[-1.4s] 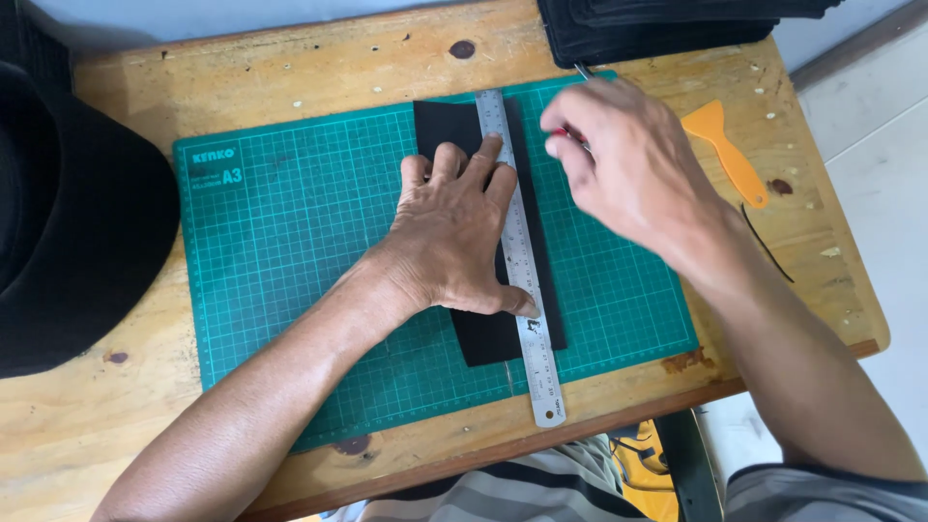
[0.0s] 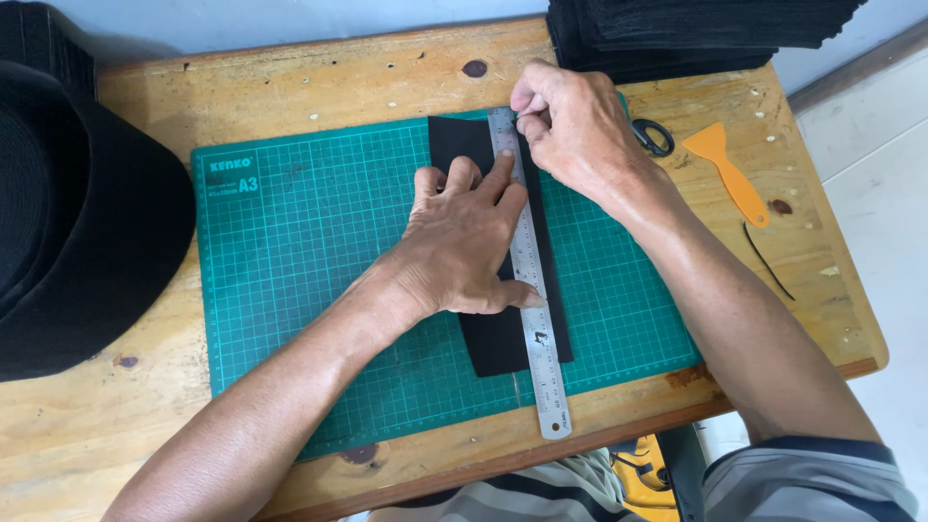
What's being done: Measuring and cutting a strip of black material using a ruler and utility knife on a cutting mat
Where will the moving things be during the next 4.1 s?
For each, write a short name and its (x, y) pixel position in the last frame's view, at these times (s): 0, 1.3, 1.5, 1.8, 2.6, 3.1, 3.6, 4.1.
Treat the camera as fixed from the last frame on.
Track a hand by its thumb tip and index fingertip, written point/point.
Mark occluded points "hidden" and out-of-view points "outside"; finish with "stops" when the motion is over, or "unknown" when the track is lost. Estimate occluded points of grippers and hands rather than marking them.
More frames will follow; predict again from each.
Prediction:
left hand: (534, 306)/(511, 205) (541, 327)/(514, 200) (548, 334)/(519, 198) (549, 330)/(517, 200) (538, 331)/(519, 199) (538, 329)/(520, 198) (534, 326)/(517, 201) (536, 317)/(517, 200)
right hand: (528, 119)/(518, 112) (568, 336)/(575, 345) (566, 341)/(575, 344) (567, 345)/(579, 345) (566, 341)/(576, 351) (533, 121)/(521, 104) (579, 110)/(565, 100) (571, 154)/(578, 130)

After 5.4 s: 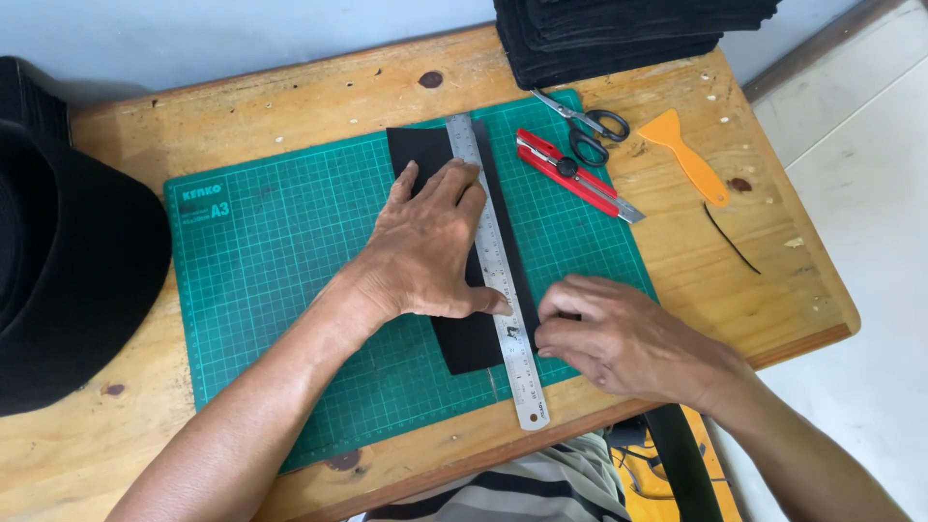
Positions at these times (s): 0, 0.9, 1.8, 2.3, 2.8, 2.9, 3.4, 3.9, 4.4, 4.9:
red utility knife: (576, 175) (532, 148) (587, 197) (502, 168) (472, 180) (476, 181) (470, 178) (460, 179) (466, 198) (465, 236)
right hand: (544, 347)/(543, 347) (525, 176)/(534, 143) (605, 235)/(605, 197) (514, 199)/(528, 126) (492, 215)/(492, 144) (497, 210)/(494, 142) (493, 208)/(494, 142) (495, 215)/(481, 139) (509, 228)/(485, 160) (513, 266)/(491, 190)

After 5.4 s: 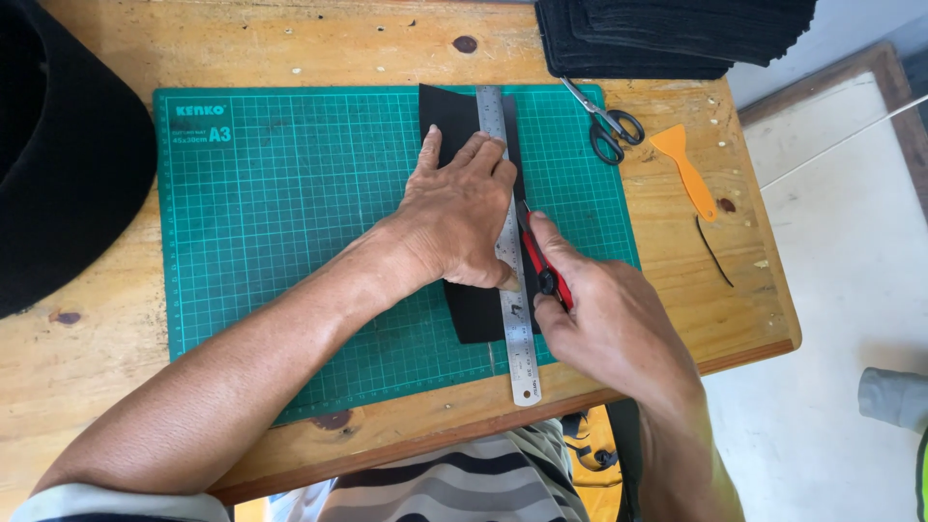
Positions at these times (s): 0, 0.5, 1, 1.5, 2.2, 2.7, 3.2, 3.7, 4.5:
red utility knife: (542, 261) (550, 317) (554, 371) (555, 394) (623, 317) (531, 150) (526, 148) (523, 151) (539, 229)
right hand: (544, 298)/(532, 208) (553, 361)/(543, 263) (563, 416)/(547, 310) (562, 447)/(553, 334) (589, 344)/(593, 241) (535, 190)/(533, 112) (530, 190)/(525, 115) (536, 187)/(513, 118) (548, 264)/(529, 181)

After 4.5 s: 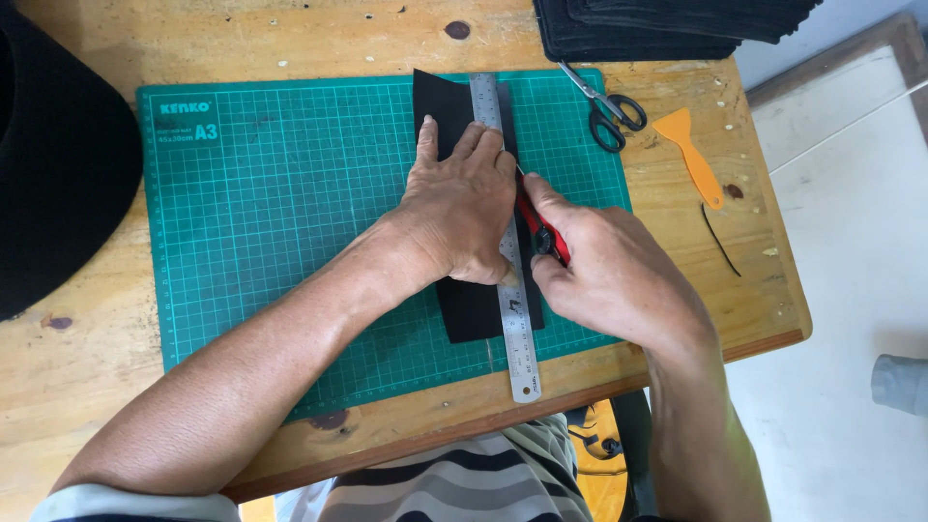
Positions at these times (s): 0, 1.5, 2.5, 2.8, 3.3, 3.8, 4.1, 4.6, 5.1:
red utility knife: (538, 222) (570, 394) (535, 136) (533, 135) (524, 136) (523, 158) (531, 189) (540, 267) (542, 306)
right hand: (548, 258)/(527, 173) (591, 453)/(557, 331) (524, 166)/(529, 90) (524, 170)/(526, 91) (528, 172)/(521, 93) (539, 196)/(516, 114) (545, 221)/(522, 139) (547, 305)/(532, 213) (547, 349)/(541, 251)

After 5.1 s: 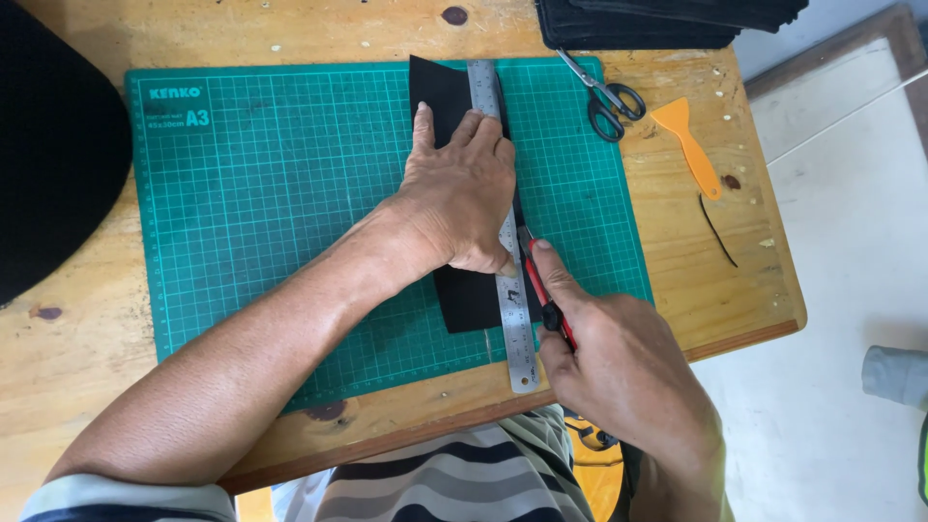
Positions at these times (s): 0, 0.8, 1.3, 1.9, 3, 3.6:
red utility knife: (544, 294) (558, 378) (645, 279) hidden (638, 186) (638, 186)
right hand: (549, 337)/(542, 239) (563, 437)/(555, 317) (622, 323)/(645, 218) (519, 117)/(536, 133) (501, 85)/(513, 90) (527, 73)/(535, 85)

